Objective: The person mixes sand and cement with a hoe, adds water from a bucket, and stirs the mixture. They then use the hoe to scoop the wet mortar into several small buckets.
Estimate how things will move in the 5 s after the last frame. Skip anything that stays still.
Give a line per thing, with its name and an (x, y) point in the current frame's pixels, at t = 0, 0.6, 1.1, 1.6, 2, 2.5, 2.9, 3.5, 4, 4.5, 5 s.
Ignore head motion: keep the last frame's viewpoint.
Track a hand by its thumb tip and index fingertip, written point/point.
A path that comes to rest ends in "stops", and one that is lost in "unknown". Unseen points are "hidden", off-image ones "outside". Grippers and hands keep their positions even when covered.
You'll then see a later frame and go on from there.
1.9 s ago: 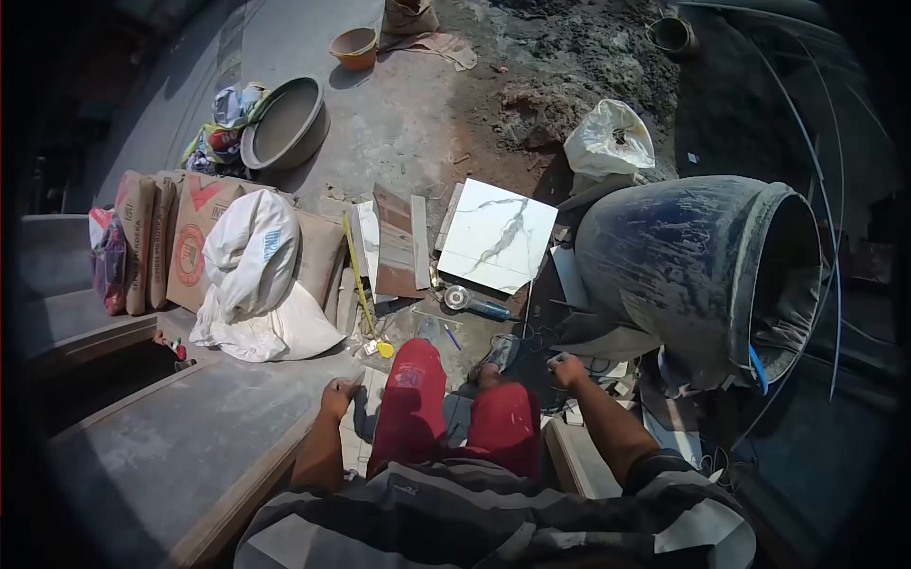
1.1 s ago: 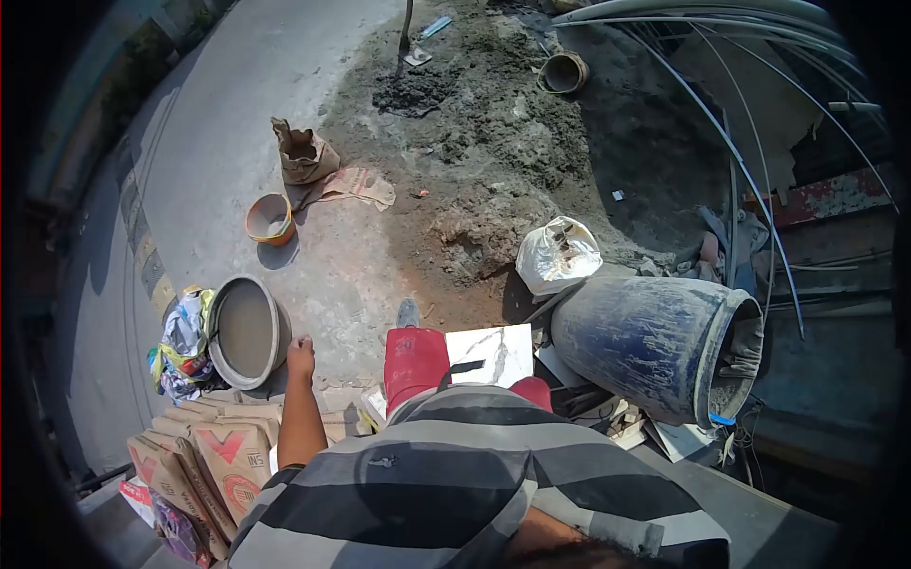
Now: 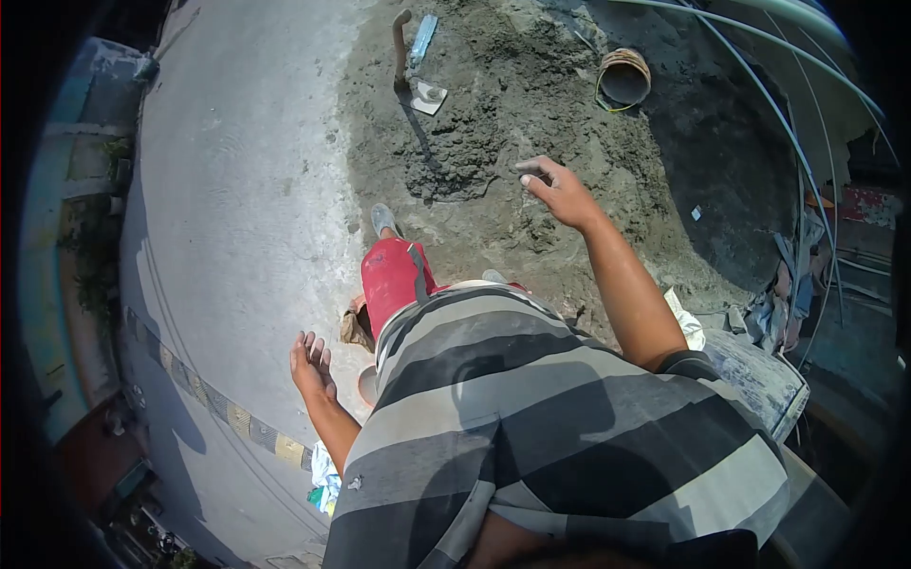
hoe with wooden handle: (403, 65) (403, 65) (408, 75) (427, 119) (502, 230) (458, 211) (488, 183) (479, 219) (416, 198) (414, 164) (472, 197)
left hand: (299, 343)/(302, 333) (372, 14)/(375, 30) (420, 27)/(421, 28) (364, 72)/(400, 69) (462, 128)/(464, 127) (378, 143)/(377, 141) (427, 139)/(421, 137) (452, 125)/(454, 125) (387, 89)/(390, 86) (403, 71)/(407, 71) (435, 112)/(435, 110)
right hand: (525, 180)/(520, 169) (406, 341)/(402, 347) (364, 257)/(364, 261) (474, 136)/(454, 136) (575, 209)/(572, 209) (493, 158)/(496, 163) (536, 143)/(534, 148) (538, 194)/(533, 197) (479, 162)/(478, 168) (469, 153)/(463, 164) (535, 171)/(531, 180)

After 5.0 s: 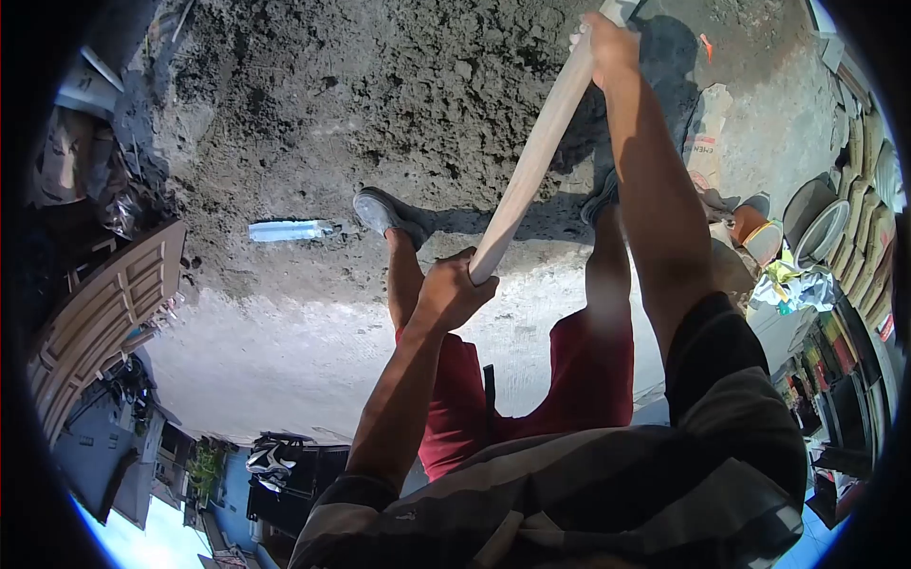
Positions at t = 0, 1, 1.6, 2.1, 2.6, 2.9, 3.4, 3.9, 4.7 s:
hoe with wooden handle: (562, 107) (468, 106) (553, 98) (619, 183) (585, 108) (585, 171) (594, 140) (547, 156) (572, 227)
left hand: (494, 283)/(478, 269) (519, 323)/(511, 324) (542, 273)/(533, 262) (553, 359)/(545, 346) (553, 289)/(543, 288) (531, 372)/(521, 363) (520, 295)/(512, 280) (421, 321)/(413, 316) (516, 401)/(510, 395)
right hand: (579, 18)/(587, 23) (447, 102)/(479, 77) (542, 1)/(567, 8) (606, 174)/(625, 159) (579, 55)/(614, 52) (569, 191)/(585, 180) (596, 108)/(614, 118) (550, 128)/(572, 117) (545, 248)/(569, 235)

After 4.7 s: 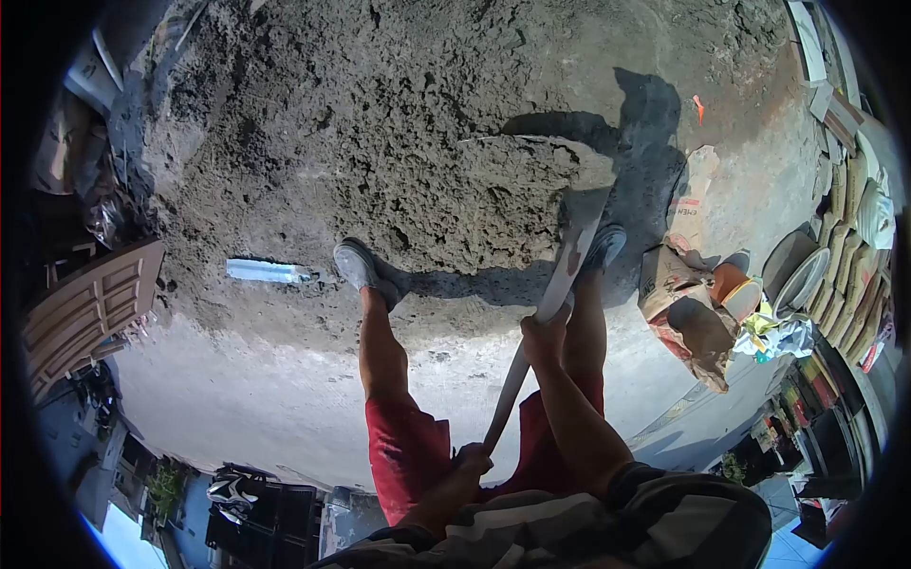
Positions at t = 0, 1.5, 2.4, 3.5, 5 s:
hoe with wooden handle: (554, 296) (465, 334) (456, 353) (455, 355) (831, 167)
left hand: (489, 464)/(483, 458) (316, 464)/(312, 455) (342, 545)/(330, 527) (282, 484)/(275, 473) (846, 197)/(843, 152)
right hand: (527, 320)/(552, 306) (476, 303)/(480, 299) (480, 268)/(481, 268) (454, 342)/(456, 336) (779, 412)/(775, 411)

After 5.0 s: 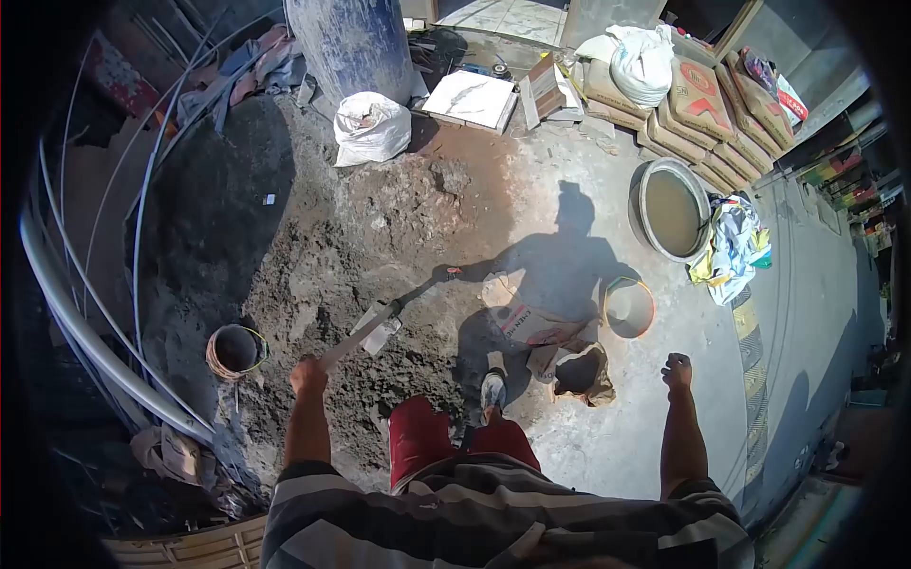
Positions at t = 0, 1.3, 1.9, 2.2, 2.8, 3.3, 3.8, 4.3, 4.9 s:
hoe with wooden handle: (363, 331) (402, 411) (402, 411) (402, 411) (402, 411) (402, 411) (402, 411) hidden hidden
left hand: (324, 378)/(317, 370) outside outside outside (408, 81)/(409, 94) (439, 200)/(444, 205) outside outside outside
right hand: (669, 355)/(672, 355) (504, 19)/(507, 20) outside outside outside outside outside outside unknown

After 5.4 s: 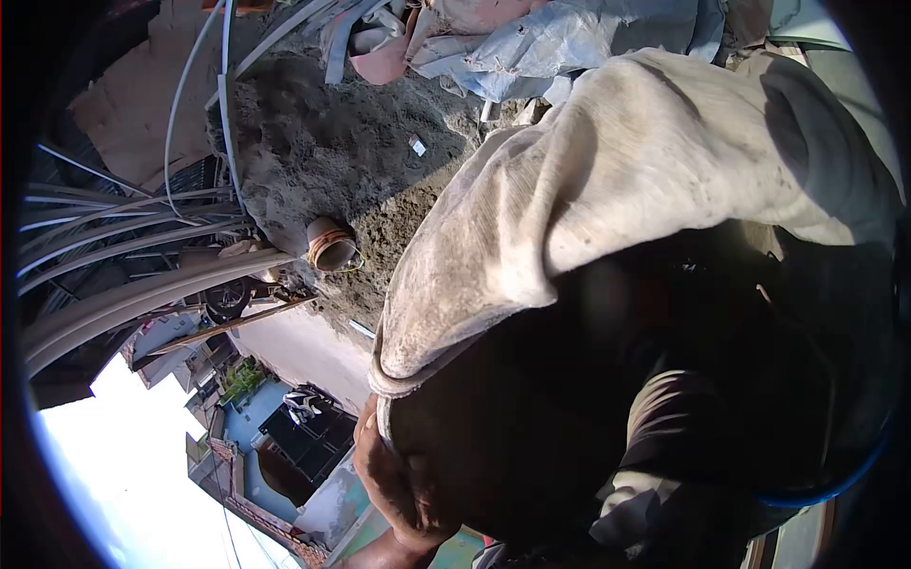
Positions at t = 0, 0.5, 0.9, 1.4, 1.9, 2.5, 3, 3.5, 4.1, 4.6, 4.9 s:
green plastic bucket: hidden hidden hidden hidden hidden hidden hidden hidden (640, 322) (539, 540) outside
left hand: (414, 464)/(374, 409) (413, 465)/(362, 413) (419, 459)/(372, 400) (421, 456)/(372, 398) (415, 465)/(366, 412) (415, 470)/(374, 416) (411, 457)/(375, 407) (411, 444)/(380, 401) (416, 449)/(378, 428) (416, 499)/(398, 484) (462, 480)/(460, 471)

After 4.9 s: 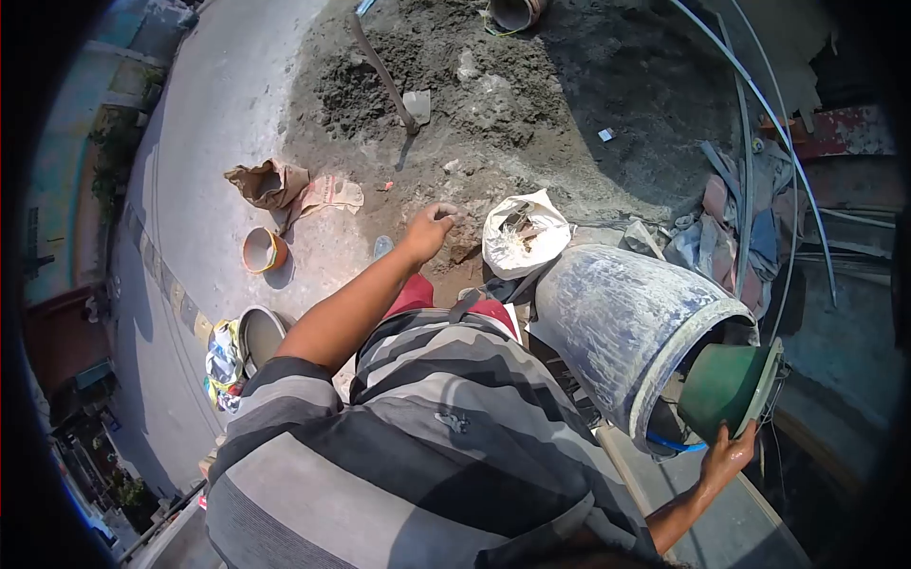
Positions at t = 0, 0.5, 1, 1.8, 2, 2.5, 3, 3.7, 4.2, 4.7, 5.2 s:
green plastic bucket: (729, 391) (577, 122) (238, 86) (308, 85) (317, 82) (327, 90) (324, 76) (327, 71) (312, 81) stops
left hand: (452, 219)/(457, 212) (322, 167)/(350, 166) (226, 104)/(245, 107) (302, 96)/(307, 98) (311, 92)/(315, 95) (317, 101)/(309, 113) (316, 85)/(303, 96) (319, 78)/(307, 87) (306, 91)/(309, 94) (304, 98)/(307, 100) (309, 92)/(309, 97)
right hand: (727, 424)/(741, 420) (602, 225)/(603, 194) (247, 113)/(246, 112) (324, 71)/(320, 77) (331, 90)/(334, 99) (329, 91)/(330, 98) (333, 85)/(332, 93) (345, 56)/(340, 59) (316, 70)/(312, 74) (325, 70)/(319, 74) (330, 58)/(325, 62)

